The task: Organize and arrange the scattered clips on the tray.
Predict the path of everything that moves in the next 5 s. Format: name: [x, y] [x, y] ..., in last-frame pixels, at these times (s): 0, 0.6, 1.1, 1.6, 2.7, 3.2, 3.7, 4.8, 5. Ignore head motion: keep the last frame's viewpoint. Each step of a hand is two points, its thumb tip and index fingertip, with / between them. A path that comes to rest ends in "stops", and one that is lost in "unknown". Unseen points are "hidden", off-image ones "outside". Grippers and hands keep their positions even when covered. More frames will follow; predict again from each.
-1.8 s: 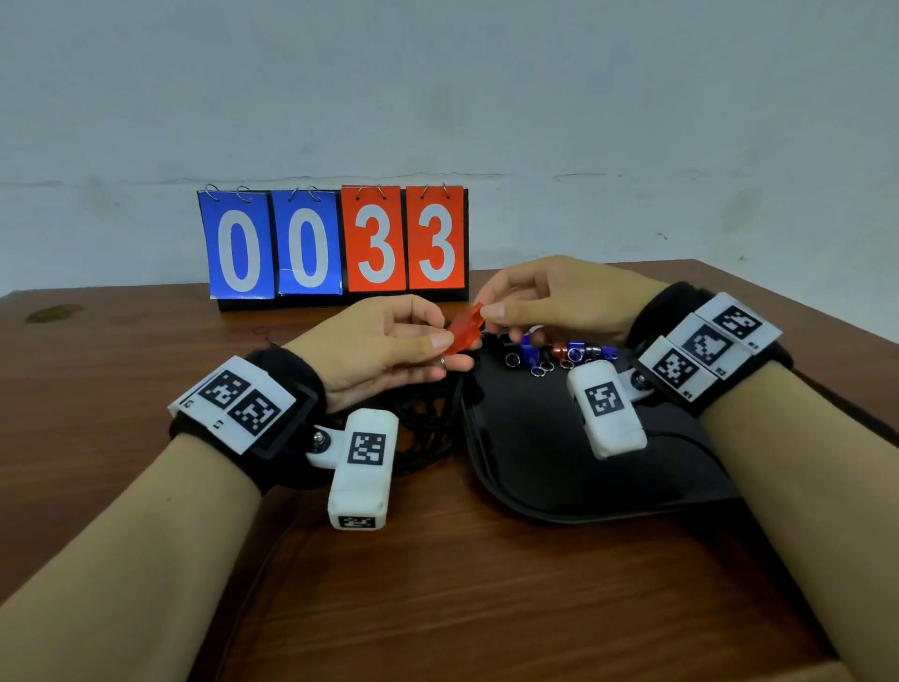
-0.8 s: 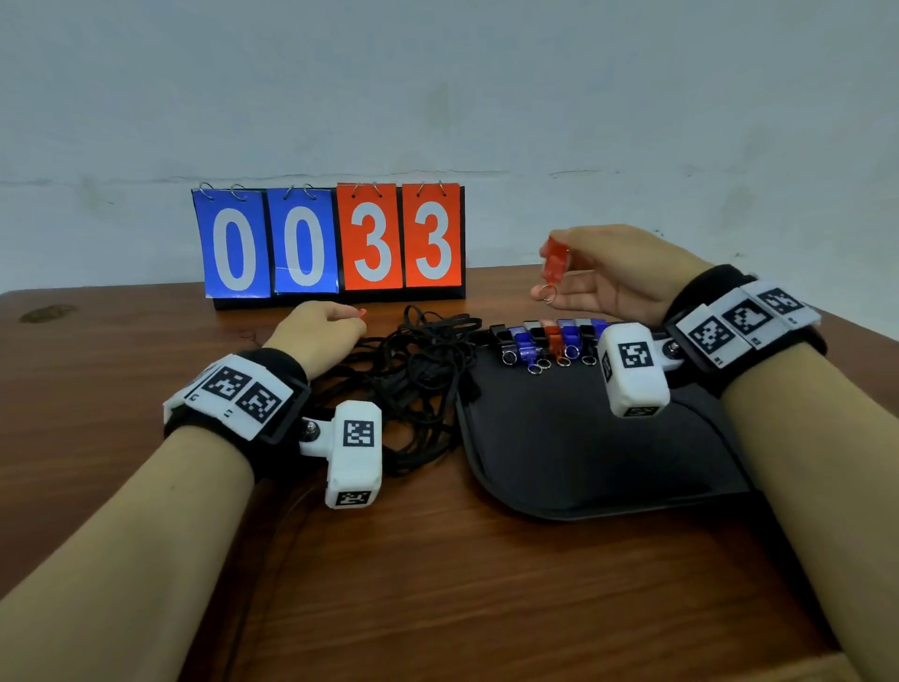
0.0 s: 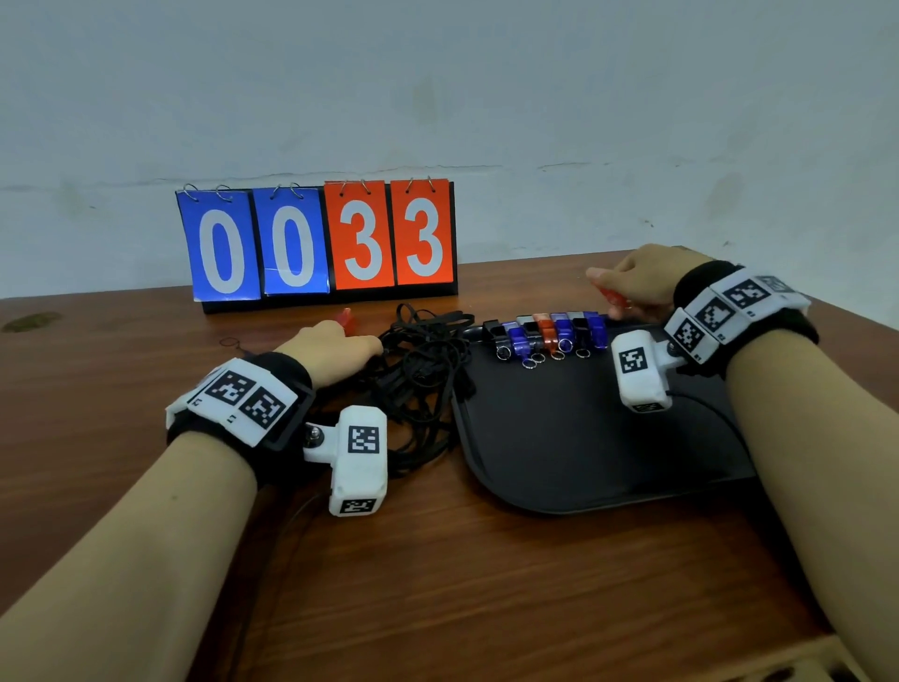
red plastic whistle: [612, 295] [610, 316] [614, 323] stops
red plastic whistle: [346, 319] [346, 319] [331, 318] hidden hidden [345, 326] [328, 320] [368, 327] [370, 328]
left hand: [388, 342]/[363, 348] [374, 346]/[382, 357] [387, 342]/[370, 332] [373, 328]/[366, 334] [375, 341]/[374, 362] [376, 342]/[369, 356] [411, 343]/[392, 325] [405, 351]/[396, 370] [402, 345]/[399, 361]
right hand: [587, 269]/[609, 306] [594, 300]/[624, 324] [603, 308]/[633, 328] [601, 309]/[634, 326] [578, 283]/[599, 294] [575, 285]/[596, 302] [572, 287]/[594, 304] [569, 290]/[587, 305] [570, 288]/[586, 305]

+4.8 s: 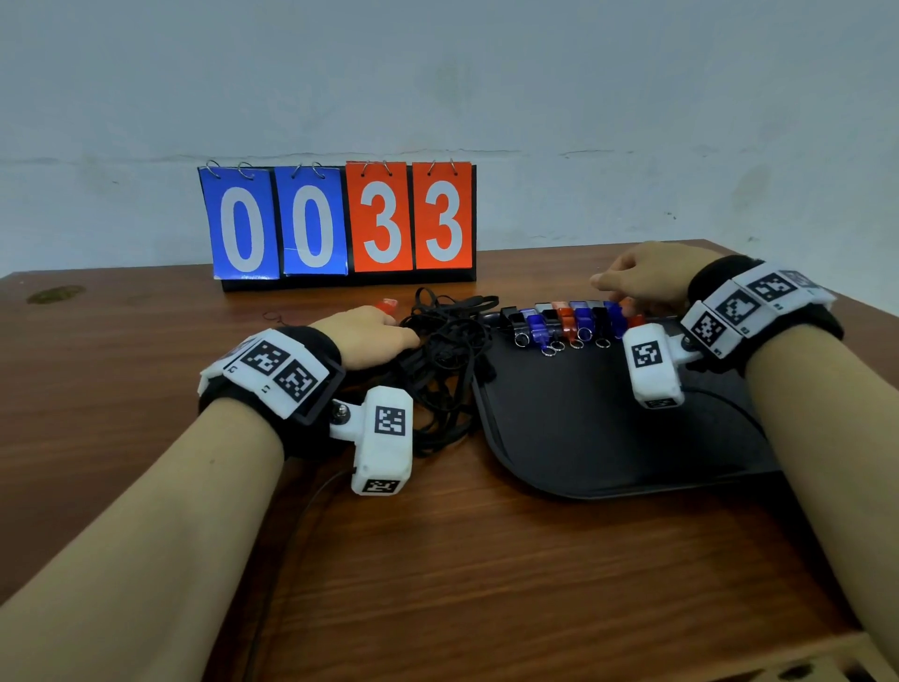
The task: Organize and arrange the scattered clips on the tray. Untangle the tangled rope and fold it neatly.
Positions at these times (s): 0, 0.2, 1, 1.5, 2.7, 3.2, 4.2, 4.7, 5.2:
red plastic whistle: [389, 305] [391, 306] [469, 252] [493, 260] [643, 284] [647, 305] [647, 317] hidden hidden
left hand: [423, 333]/[412, 352] [420, 326]/[415, 343] [468, 256]/[476, 255] [458, 253]/[496, 261] [433, 291]/[450, 290] [430, 314]/[442, 319] [439, 321]/[449, 326] [463, 341]/[452, 345] [461, 305]/[462, 295]
right hand: [591, 277]/[608, 293] [592, 275]/[607, 293] [548, 242]/[538, 255] [511, 257]/[479, 257] [623, 268]/[638, 290] [630, 295]/[675, 314] [628, 276]/[657, 296] [540, 250]/[548, 262] [486, 294]/[463, 298]

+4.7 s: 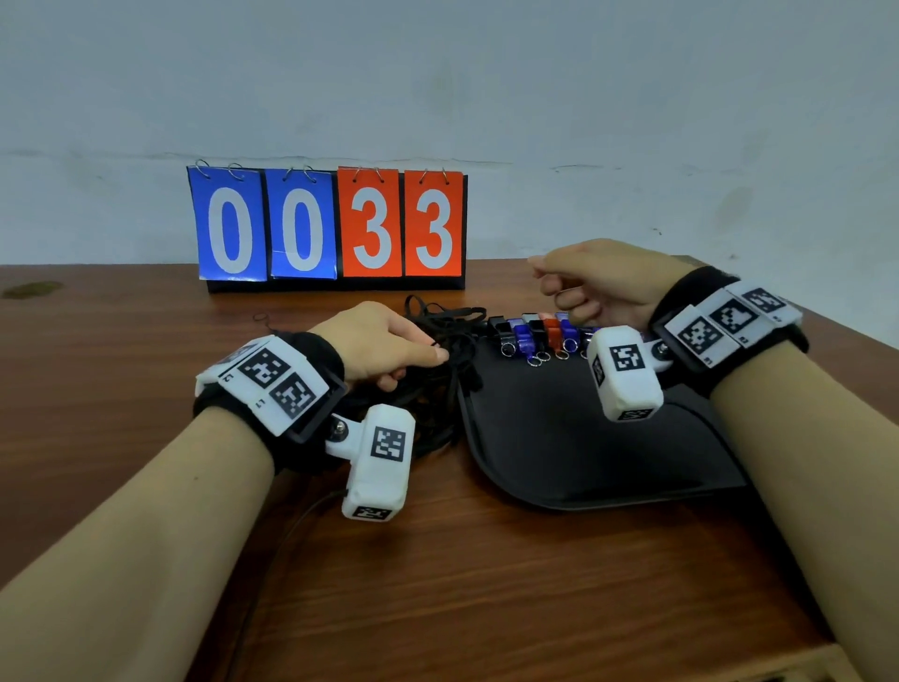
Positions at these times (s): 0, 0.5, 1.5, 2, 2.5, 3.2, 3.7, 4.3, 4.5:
black lanyard cord: hidden [466, 311] [459, 295] [469, 302] [424, 279] [423, 195] [451, 250] [366, 212] [340, 183]
left hand: [453, 351]/[442, 354] [451, 315]/[452, 305] [456, 308]/[452, 319] [449, 315]/[440, 329] [401, 259]/[405, 278] [418, 220]/[448, 264] [458, 295]/[465, 337] [313, 202]/[382, 231] [328, 190]/[414, 216]
right hand: [531, 263]/[538, 275] [477, 305]/[453, 308] [477, 272]/[473, 294] [481, 261]/[474, 279] [466, 286]/[459, 316] [477, 255]/[471, 280] [480, 255]/[471, 274] [518, 211]/[526, 234] [478, 242]/[475, 267]

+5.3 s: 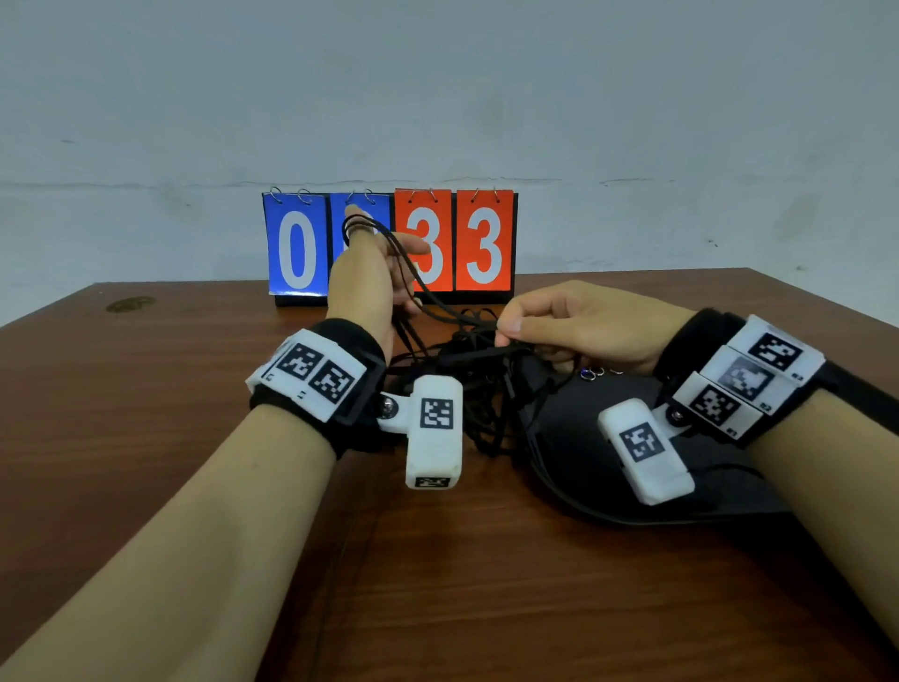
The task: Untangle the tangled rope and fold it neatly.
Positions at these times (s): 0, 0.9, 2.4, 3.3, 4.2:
black lanyard cord: [391, 246] [425, 232] [446, 246] [444, 259] [430, 250]
tangled pile of black cords: [480, 375] [497, 399] [480, 376] [479, 373] [482, 367]
left hand: [362, 217]/[430, 250] [426, 218]/[494, 229] [432, 263]/[459, 283] [453, 277]/[458, 274] [440, 274]/[434, 266]
right hand: [503, 322]/[502, 352] [491, 337]/[486, 358] [497, 319]/[492, 338] [493, 338]/[485, 358] [504, 300]/[499, 322]

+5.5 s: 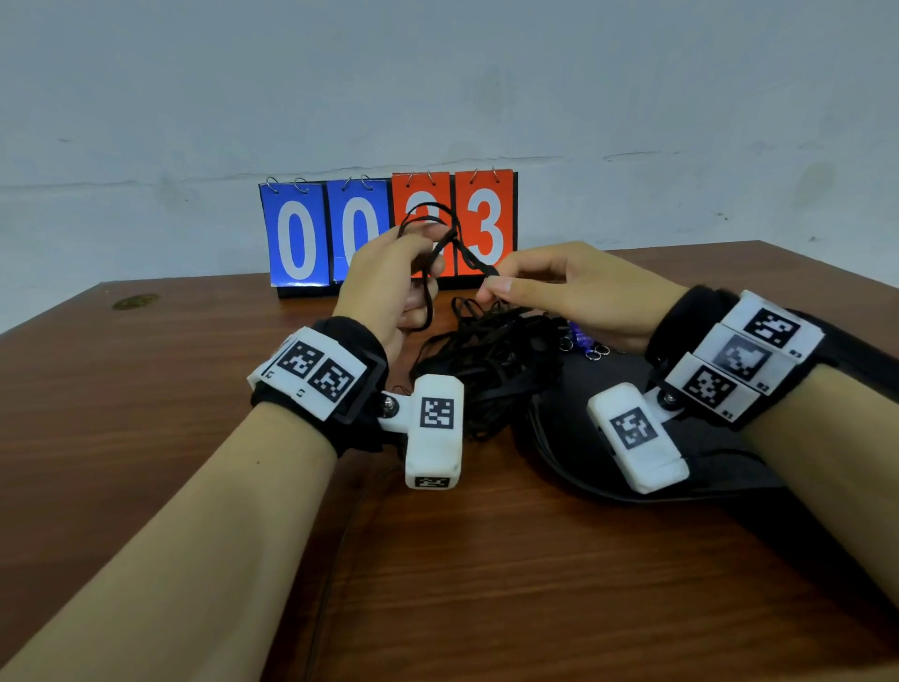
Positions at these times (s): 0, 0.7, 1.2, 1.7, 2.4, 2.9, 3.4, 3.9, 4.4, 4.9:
black lanyard cord: [441, 236] [449, 226] [446, 245] [491, 253] [620, 309] [649, 338] [642, 344] [647, 361] [654, 360] [654, 360]
tangled pile of black cords: [492, 363] [492, 363] [492, 363] [492, 363] [492, 363] [492, 363] [492, 363] [492, 363] [492, 363] [574, 390]
left hand: [425, 248]/[446, 235] [441, 224]/[462, 224] [412, 219]/[427, 220] [419, 216]/[414, 238] [540, 303]/[543, 322] [562, 317]/[570, 343] [579, 329]/[564, 345] [556, 309]/[568, 331] [570, 377]/[567, 379] [590, 404]/[580, 408]
right hand: [494, 283]/[481, 303] [486, 316]/[479, 341] [497, 319]/[494, 344] [575, 242]/[550, 258] [701, 301]/[686, 315] [718, 330]/[709, 339] [727, 333]/[718, 339] [728, 334]/[721, 336] [705, 318]/[711, 322] [647, 277]/[640, 292]

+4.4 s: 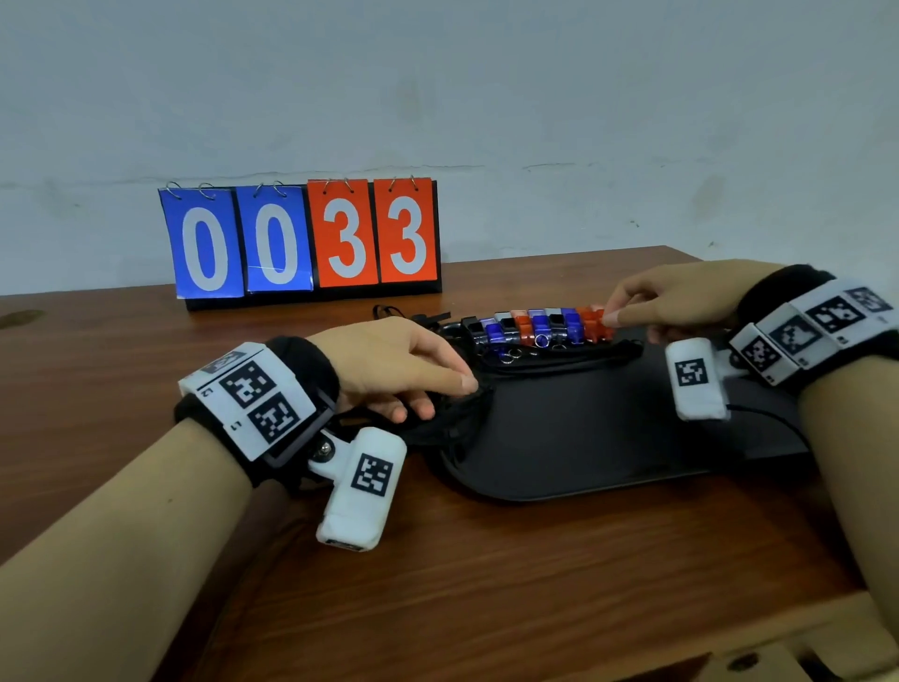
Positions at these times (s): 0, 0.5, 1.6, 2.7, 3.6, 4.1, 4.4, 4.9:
black lanyard cord: hidden [480, 415] [475, 355] [490, 314] [455, 250] [484, 275] [466, 284] [482, 269]
tangled pile of black cords: [442, 405] [443, 398] [432, 389] [415, 388] stops
left hand: [473, 382]/[473, 383] [488, 407]/[482, 411] [476, 332]/[487, 351] [478, 309]/[467, 363] [417, 229]/[414, 264] [454, 264]/[467, 291] [429, 252]/[434, 278] [412, 245]/[423, 264]
right hand: [602, 320]/[609, 323] [543, 283]/[537, 298] [516, 347]/[484, 348] [514, 308]/[517, 335] [522, 302]/[516, 340] [518, 320]/[513, 355] [521, 312]/[526, 340] [557, 248]/[581, 273]

